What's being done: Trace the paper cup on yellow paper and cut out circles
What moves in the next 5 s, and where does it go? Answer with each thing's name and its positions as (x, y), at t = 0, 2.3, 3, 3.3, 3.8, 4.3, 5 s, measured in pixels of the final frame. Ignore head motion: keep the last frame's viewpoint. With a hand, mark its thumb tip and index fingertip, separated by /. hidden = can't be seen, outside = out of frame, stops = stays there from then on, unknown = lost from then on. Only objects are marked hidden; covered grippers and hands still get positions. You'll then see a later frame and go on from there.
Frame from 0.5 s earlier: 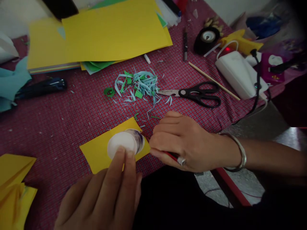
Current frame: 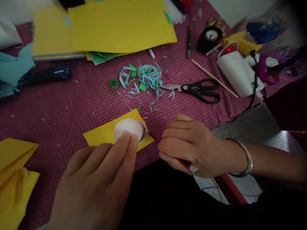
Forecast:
white paper cup: (130, 131) (138, 133) hidden hidden (133, 131) (63, 77) (57, 76)
red pencil: (172, 153) (144, 172) (174, 148) (177, 132) (185, 111) (186, 72) (180, 64)
left hand: (121, 165)/(139, 146) (109, 133)/(128, 134) unknown
right hand: (160, 152)/(167, 157) (147, 182)/(142, 181) (174, 153)/(168, 154) (176, 134)/(172, 138) (189, 121)/(179, 119) (189, 87)/(181, 78) (155, 111)/(142, 105)

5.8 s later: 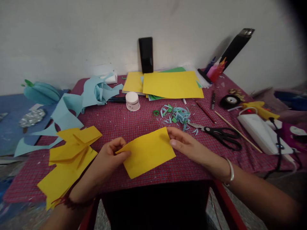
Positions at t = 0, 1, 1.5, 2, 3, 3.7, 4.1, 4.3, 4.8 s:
small yellow paper sheet: (148, 152) outside outside outside hidden outside hidden hidden outside
left hand: (131, 152)/(123, 153) outside outside outside outside outside unknown
right hand: (169, 143)/(159, 135) outside/(195, 218) unknown

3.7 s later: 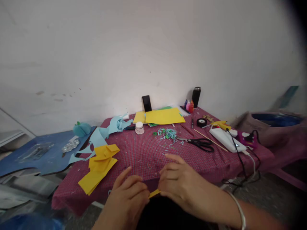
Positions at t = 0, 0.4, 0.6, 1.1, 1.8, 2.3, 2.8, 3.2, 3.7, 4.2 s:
small yellow paper sheet: (154, 193) (144, 184) (145, 167) (152, 162) (151, 170) (136, 165) (124, 165) (126, 163) (129, 164) (132, 164)
black-handled scissors: (195, 142) (195, 142) (195, 142) (195, 142) (195, 142) (195, 144) (195, 143) (210, 148) (174, 182) (171, 182)
left hand: (144, 196)/(152, 200) (136, 180)/(137, 195) (135, 181)/(144, 173) (131, 182)/(122, 173) (155, 170)/(150, 167) (147, 166)/(140, 158) (139, 166)/(130, 161) (135, 165)/(131, 165) (148, 159)/(143, 156) (152, 160)/(147, 158)
right hand: (161, 189)/(159, 197) (179, 167)/(178, 175) (174, 187)/(163, 188) (169, 168)/(162, 176) (169, 167)/(169, 170) (201, 147)/(194, 143) (204, 147)/(193, 140) (207, 150)/(202, 142) (186, 206)/(165, 173) (178, 199)/(161, 173)

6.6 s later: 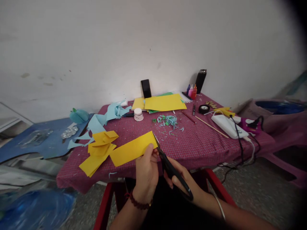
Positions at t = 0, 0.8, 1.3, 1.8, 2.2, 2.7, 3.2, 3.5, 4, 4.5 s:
small yellow paper sheet: (134, 149) (135, 150) (136, 149) (139, 146) (139, 145) (139, 144) (139, 143) (139, 143) (140, 143) (144, 146)
black-handled scissors: (168, 165) (169, 164) (170, 164) (172, 165) (171, 165) (171, 164) (171, 164) (172, 165) (173, 165) (175, 167)
left hand: (155, 144)/(150, 144) (149, 147)/(146, 144) (150, 146)/(148, 144) (151, 146)/(148, 143) (147, 146)/(148, 145) (146, 146)/(146, 145) (146, 146)/(145, 144) (146, 146)/(145, 145) (152, 146)/(148, 144) (154, 148)/(151, 147)

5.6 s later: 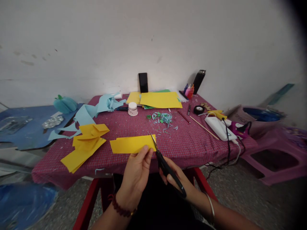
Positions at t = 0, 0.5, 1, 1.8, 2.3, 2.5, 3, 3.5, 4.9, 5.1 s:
small yellow paper sheet: (134, 144) (134, 144) (135, 143) (133, 141) (134, 139) (134, 139) (135, 136) (141, 142) stops
left hand: (146, 147)/(143, 145) (145, 147)/(142, 144) (143, 145)/(142, 144) (142, 142)/(139, 141) (143, 141)/(140, 139) (143, 141)/(140, 139) (144, 142)/(142, 140) (154, 152)/(153, 149) (151, 146)/(151, 149) (150, 147)/(151, 151)

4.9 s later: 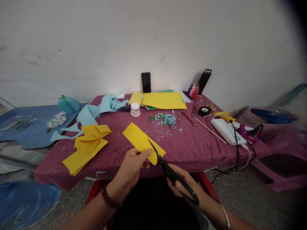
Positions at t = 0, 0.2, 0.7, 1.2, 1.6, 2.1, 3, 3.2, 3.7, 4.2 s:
small yellow paper sheet: (143, 143) (143, 143) (143, 143) (147, 147) (148, 148) (149, 149) (155, 153) stops
left hand: (155, 151)/(155, 153) (154, 151)/(154, 155) (153, 152)/(153, 155) (156, 158)/(157, 161) (157, 160)/(156, 163) (156, 161)/(156, 164) (152, 157)/(151, 165) (153, 158)/(152, 167) (154, 158)/(153, 165) (152, 160)/(150, 165)
right hand: (176, 185)/(161, 168) (177, 185)/(161, 168) (176, 185)/(162, 169) (172, 187)/(160, 168) (173, 187)/(161, 169) (174, 187)/(161, 169) (172, 189)/(159, 171) (172, 190)/(158, 171) (177, 186)/(161, 170) (173, 189)/(161, 172)

